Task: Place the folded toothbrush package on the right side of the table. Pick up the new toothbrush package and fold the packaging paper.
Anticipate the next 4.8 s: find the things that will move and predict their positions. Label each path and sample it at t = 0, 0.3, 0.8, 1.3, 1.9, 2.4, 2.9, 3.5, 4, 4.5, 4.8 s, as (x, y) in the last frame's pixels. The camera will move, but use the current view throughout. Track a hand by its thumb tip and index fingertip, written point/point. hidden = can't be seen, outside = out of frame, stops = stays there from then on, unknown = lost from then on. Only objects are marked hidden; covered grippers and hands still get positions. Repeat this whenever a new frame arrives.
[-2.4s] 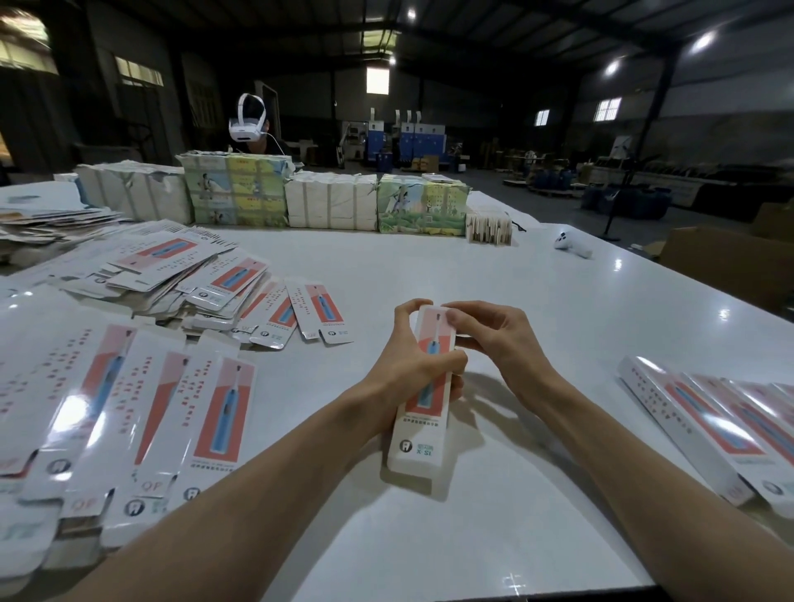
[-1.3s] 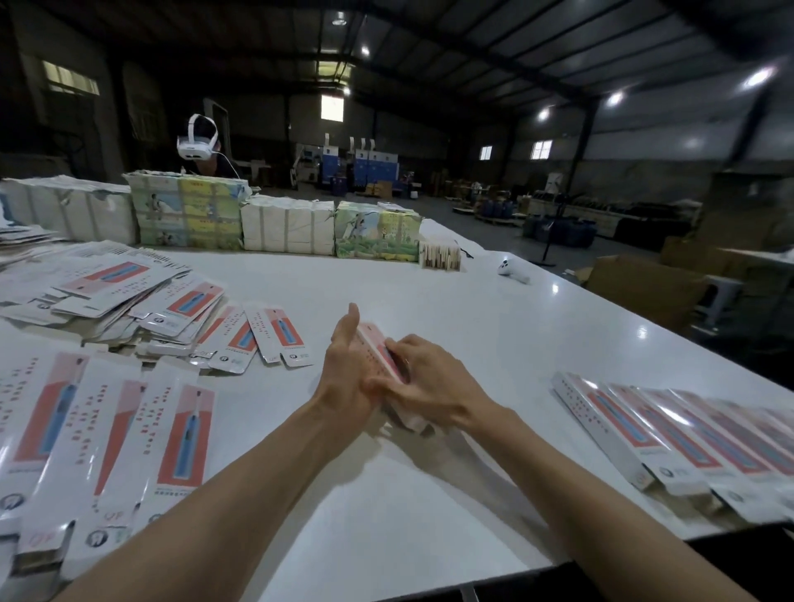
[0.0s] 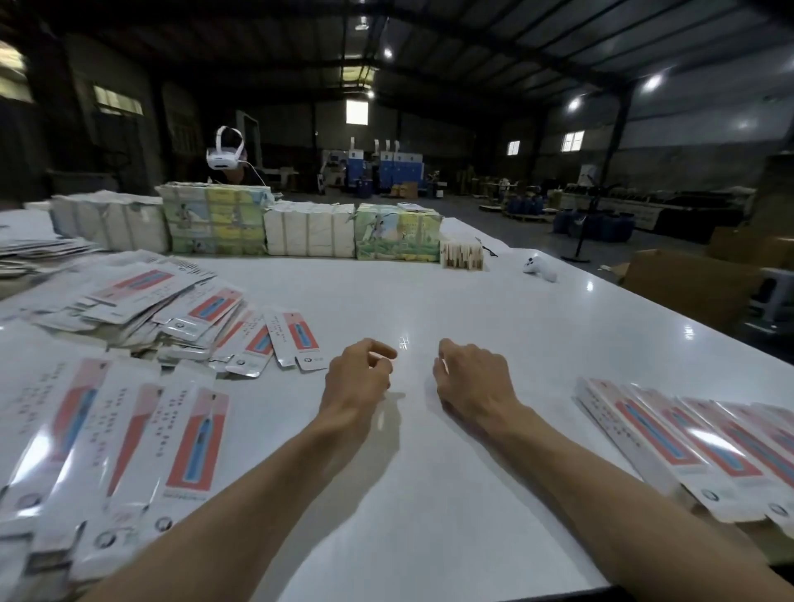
white and pink toothbrush box: (299, 336) (300, 337) (301, 339) (417, 384) (412, 409) (417, 404) (397, 392) (409, 395) (402, 400) (406, 409) (407, 413)
left hand: (379, 357)/(390, 351) (328, 334)/(293, 322) (305, 335)/(260, 307) (422, 379)/(412, 376) (396, 338)/(419, 374) (414, 336)/(446, 375) (387, 337)/(409, 352) (447, 365)/(403, 316) (443, 380)/(405, 318) (449, 396)/(424, 331) (449, 401)/(424, 332)
right hand: (449, 359)/(454, 365) (443, 367)/(447, 375) (442, 365)/(440, 368) (447, 331)/(442, 361) (427, 341)/(425, 323) (437, 328)/(424, 341) (422, 336)/(428, 320) (426, 331)/(432, 304) (425, 334)/(421, 325) (449, 333)/(439, 328) (446, 324)/(439, 335)

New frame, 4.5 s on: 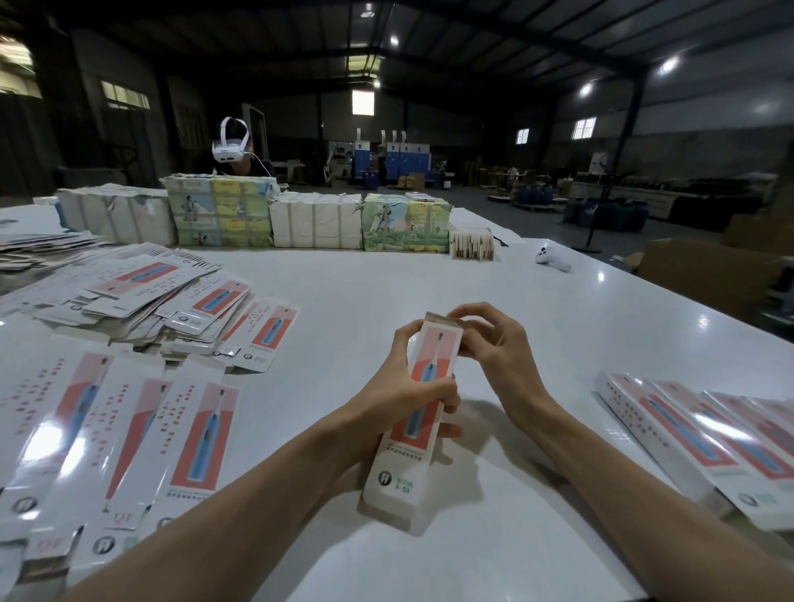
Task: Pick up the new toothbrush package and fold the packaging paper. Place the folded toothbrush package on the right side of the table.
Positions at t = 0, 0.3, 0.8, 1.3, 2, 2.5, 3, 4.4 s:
white and pink toothbrush box: (418, 407) (419, 411) (423, 412) (415, 401) (418, 403) (426, 413) (404, 376) (674, 431)
left hand: (463, 392)/(435, 324) (462, 398)/(436, 325) (468, 395)/(435, 313) (453, 381)/(416, 312) (461, 377)/(418, 313) (451, 367)/(414, 327) (367, 309)/(381, 310) (431, 371)/(446, 365)
right hand: (462, 326)/(452, 321) (459, 316)/(451, 328) (463, 325)/(448, 325) (444, 328)/(432, 319) (443, 325)/(432, 319) (442, 327)/(429, 325) (393, 362)/(394, 341) (520, 371)/(523, 352)

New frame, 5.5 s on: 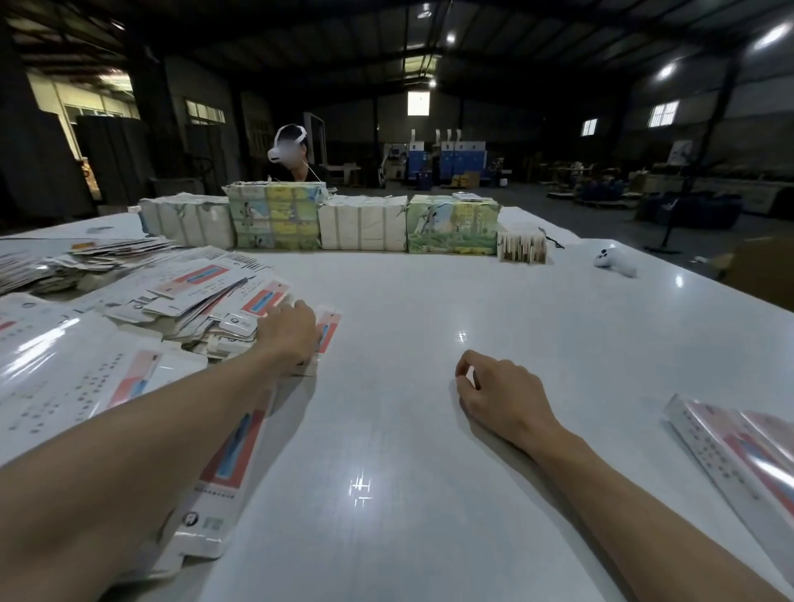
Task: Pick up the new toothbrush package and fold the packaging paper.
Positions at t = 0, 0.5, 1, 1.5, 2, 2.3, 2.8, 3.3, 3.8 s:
white and pink toothbrush box: (318, 338) (322, 340) (355, 310) (447, 401) (449, 417) (438, 407) (433, 393) (442, 404) (435, 414)
left hand: (316, 327)/(297, 315) (342, 333)/(302, 334) (370, 314)/(365, 306) (474, 397)/(468, 377) (425, 337)/(466, 371) (442, 331)/(475, 388) (411, 332)/(455, 363) (454, 335)/(434, 313) (478, 399)/(438, 322)
right hand: (466, 372)/(462, 375) (468, 376)/(461, 377) (468, 376)/(461, 380) (482, 333)/(480, 318) (459, 341)/(451, 337) (472, 328)/(458, 331) (458, 335)/(462, 313) (463, 332)/(458, 307) (462, 337)/(454, 331)

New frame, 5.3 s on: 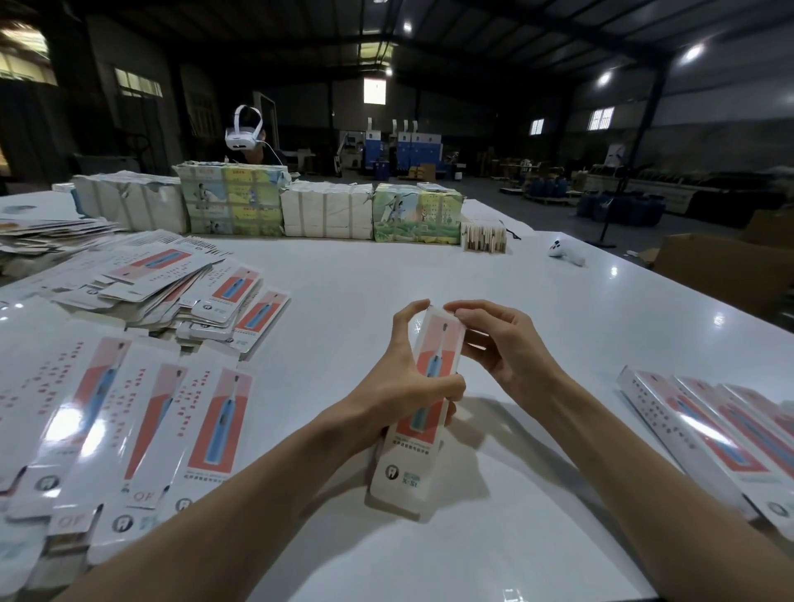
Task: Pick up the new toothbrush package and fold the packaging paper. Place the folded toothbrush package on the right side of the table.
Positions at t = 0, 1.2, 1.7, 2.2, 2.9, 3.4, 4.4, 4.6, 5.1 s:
white and pink toothbrush box: (422, 400) (410, 378) (407, 356) (571, 403) (716, 435) stops
white and pink toothbrush box: (211, 429) (211, 429) (211, 429) (211, 429) (211, 429) (211, 429) (345, 370) (416, 366) (436, 372)
left hand: (467, 385)/(430, 298) (431, 351)/(377, 305) (374, 295)/(383, 303) (448, 375)/(465, 368) (445, 383)/(467, 388) (324, 356)/(300, 349) (356, 317)/(363, 322) (413, 317)/(420, 331) (394, 311)/(440, 330)
right hand: (462, 312)/(446, 311) (434, 328)/(433, 313) (384, 380)/(403, 341) (556, 416)/(563, 375) (558, 369)/(558, 351) (452, 357)/(459, 365) (451, 353)/(441, 360) (464, 317)/(453, 332) (438, 332)/(436, 308)

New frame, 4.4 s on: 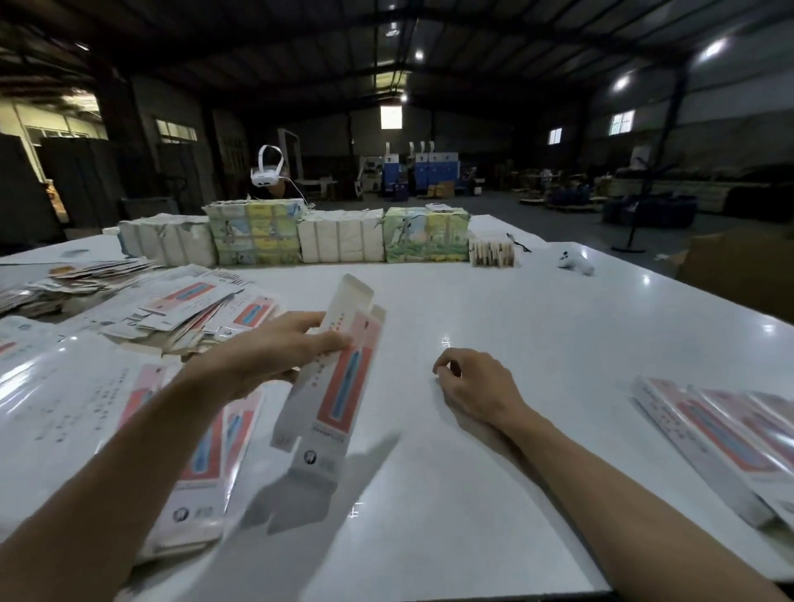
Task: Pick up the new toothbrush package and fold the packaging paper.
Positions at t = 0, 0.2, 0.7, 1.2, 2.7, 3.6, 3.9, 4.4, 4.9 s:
white and pink toothbrush box: (335, 382) (403, 378) (420, 383) (422, 391) (416, 382) (421, 404) (421, 404) (422, 407) (417, 398)
left hand: (349, 336)/(357, 340) (405, 334)/(413, 346) (389, 329)/(433, 345) (411, 333)/(438, 359) (435, 331)/(427, 316) (469, 383)/(438, 334) (467, 387)/(433, 335) (469, 391)/(432, 326) (459, 372)/(423, 320)
right hand: (446, 365)/(438, 372) (454, 331)/(445, 345) (430, 347)/(429, 324) (444, 334)/(442, 330) (435, 332)/(440, 312) (467, 331)/(450, 323) (457, 323)/(449, 328) (461, 330)/(451, 331) (453, 326)/(440, 325)

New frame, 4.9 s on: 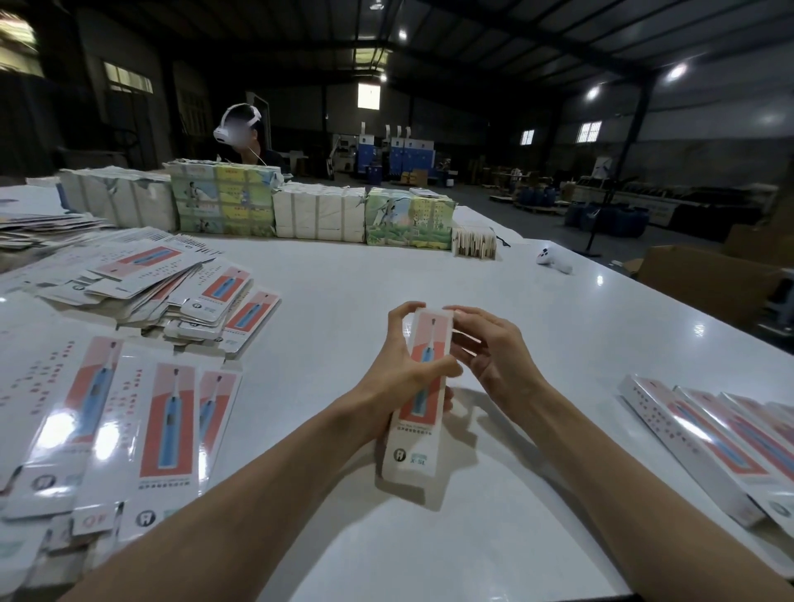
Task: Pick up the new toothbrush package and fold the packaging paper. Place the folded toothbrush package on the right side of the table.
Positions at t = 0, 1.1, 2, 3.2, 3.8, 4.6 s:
white and pink toothbrush box: (421, 390) (422, 395) (447, 379) (654, 395) stops
left hand: (460, 364)/(423, 306) (461, 355)/(417, 313) (429, 317)/(414, 311) (449, 386)/(463, 391) (331, 351)/(319, 344) (195, 376)/(156, 382)
right hand: (455, 315)/(440, 313) (444, 317)/(436, 315) (433, 371)/(451, 351) (496, 336)/(497, 336) (441, 339)/(429, 344) (437, 343)/(425, 348)

